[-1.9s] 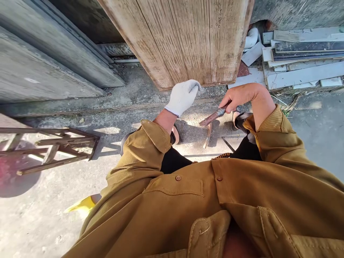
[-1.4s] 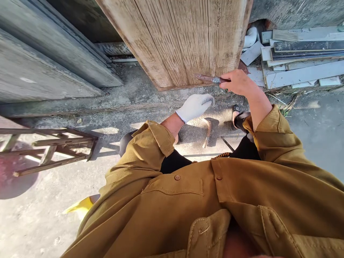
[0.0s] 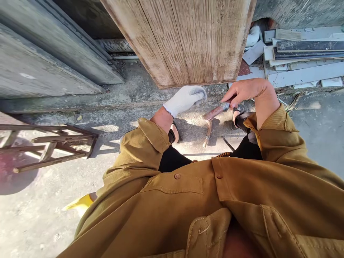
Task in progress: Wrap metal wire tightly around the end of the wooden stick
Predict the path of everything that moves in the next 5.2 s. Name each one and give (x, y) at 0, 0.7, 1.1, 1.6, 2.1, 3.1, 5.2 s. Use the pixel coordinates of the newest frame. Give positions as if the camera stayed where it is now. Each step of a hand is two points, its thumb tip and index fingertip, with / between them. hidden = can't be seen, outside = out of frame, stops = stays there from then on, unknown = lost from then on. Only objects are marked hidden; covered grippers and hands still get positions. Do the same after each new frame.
wooden stick with wire wrapping: (225, 106) (228, 65) (225, 66) (222, 68) (215, 107) (225, 106) (242, 68)
left hand: (203, 98)/(206, 101) (206, 98)/(210, 102) (197, 89)/(200, 93) (208, 103)/(211, 107) (200, 93)/(202, 95) (209, 104)/(208, 106) (213, 110)/(215, 110)
right hand: (227, 112)/(227, 110) (228, 75)/(234, 77) unknown

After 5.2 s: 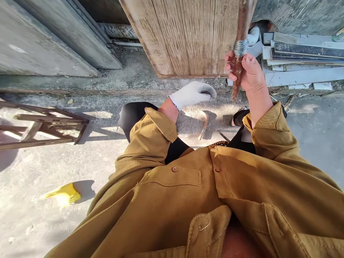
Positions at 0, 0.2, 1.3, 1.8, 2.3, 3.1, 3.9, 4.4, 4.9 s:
wooden stick with wire wrapping: (240, 48) (255, 40) (212, 64) (214, 75) (226, 59) (230, 60) (214, 100) (219, 84) (216, 100)
left hand: (210, 96)/(212, 96) (205, 92)/(209, 94) (204, 70)/(206, 66) (205, 94)/(206, 97) (206, 90)/(208, 92) (212, 82)/(207, 93) (204, 92)/(206, 95) (206, 93)/(208, 98) (196, 84)/(197, 87)
right hand: (237, 59)/(231, 56) (249, 48)/(243, 46) (207, 67)/(209, 74) (216, 80)/(218, 86) (220, 67)/(225, 76) (230, 64)/(229, 73) (216, 108)/(221, 107) (223, 88)/(225, 90) (219, 108)/(224, 106)

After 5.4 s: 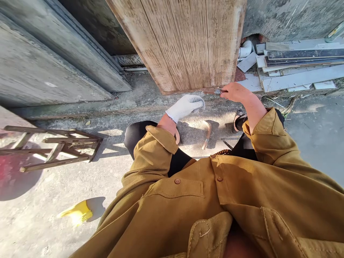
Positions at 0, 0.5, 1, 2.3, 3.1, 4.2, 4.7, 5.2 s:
wooden stick with wire wrapping: (217, 91) (220, 80) (219, 75) (218, 73) (218, 74) (223, 70) (223, 71) (219, 75)
left hand: (203, 106)/(204, 110) (199, 85)/(204, 100) (202, 102)/(206, 99) (202, 101)/(203, 95) (202, 102)/(202, 104) (208, 105)/(209, 105) (202, 97)/(202, 103) (201, 101)/(200, 107)
right hand: (221, 96)/(225, 99) (222, 85)/(220, 90) (213, 76)/(222, 86) (215, 75)/(217, 83) (219, 77)/(216, 83) (221, 71)/(221, 80) (221, 73)/(220, 82) (219, 75)/(218, 84)

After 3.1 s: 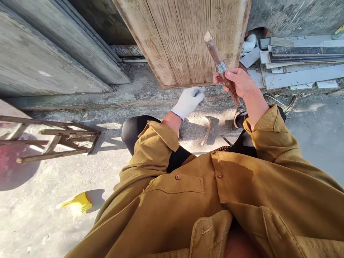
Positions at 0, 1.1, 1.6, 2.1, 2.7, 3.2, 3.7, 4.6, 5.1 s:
wooden stick with wire wrapping: (221, 68) (227, 64) (226, 66) (222, 69) (224, 65) (218, 76) (218, 109) (215, 114) (219, 91)
cloth-wrapped coil of metal wire: (206, 127) (206, 127) (206, 127) (206, 127) (206, 127) (206, 127) (206, 127) (206, 125) (203, 119)
left hand: (203, 97)/(203, 99) (210, 101)/(210, 101) (204, 92)/(203, 98) (202, 96)/(201, 102) (201, 94)/(202, 98) (205, 102)/(205, 104) (210, 106)/(209, 108) (206, 105)/(206, 108) (209, 110)/(209, 115)
right hand: (222, 71)/(219, 78) (225, 65)/(223, 75) (225, 68)/(223, 77) (222, 69)/(220, 79) (223, 67)/(221, 76) (215, 80)/(219, 85) (217, 110)/(222, 109) (220, 116)/(225, 116) (222, 96)/(225, 99)

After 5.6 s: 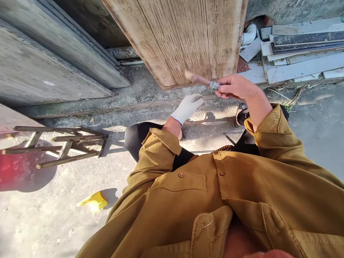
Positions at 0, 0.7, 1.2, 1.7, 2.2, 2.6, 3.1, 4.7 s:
wooden stick with wire wrapping: (214, 85) (217, 118) (216, 80) (211, 115) (216, 89) (214, 117) (220, 78) (211, 92)
cloth-wrapped coil of metal wire: (204, 117) (202, 117) (199, 128) (200, 130) (202, 125) (203, 119) (206, 116) (209, 115)
left hand: (203, 101)/(204, 105) (202, 100)/(202, 104) (210, 109)/(210, 113) (203, 102)/(203, 106) (210, 110)/(209, 114) (201, 100)/(201, 104) (211, 107)/(209, 111) (205, 102)/(204, 106)
right hand: (212, 93)/(219, 97) (224, 118)/(228, 119) (215, 84)/(222, 89) (218, 118)/(223, 118) (222, 96)/(225, 97) (222, 118)/(226, 118) (221, 86)/(225, 89) (210, 101)/(219, 100)

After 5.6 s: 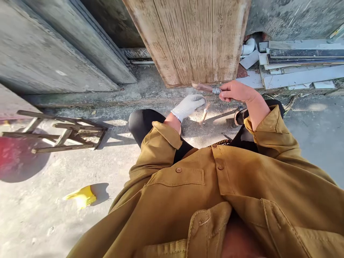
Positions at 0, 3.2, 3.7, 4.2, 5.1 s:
wooden stick with wire wrapping: (216, 90) (221, 118) (218, 86) (220, 120) (219, 112)
cloth-wrapped coil of metal wire: (203, 114) (198, 130) (198, 129) hidden hidden
left hand: (205, 103)/(205, 106) (212, 109)/(211, 113) (212, 110)/(211, 113) unknown
right hand: (212, 100)/(222, 100) (226, 119)/(230, 117) (212, 95)/(216, 101) (227, 122)/(231, 120) (228, 111)/(230, 112)

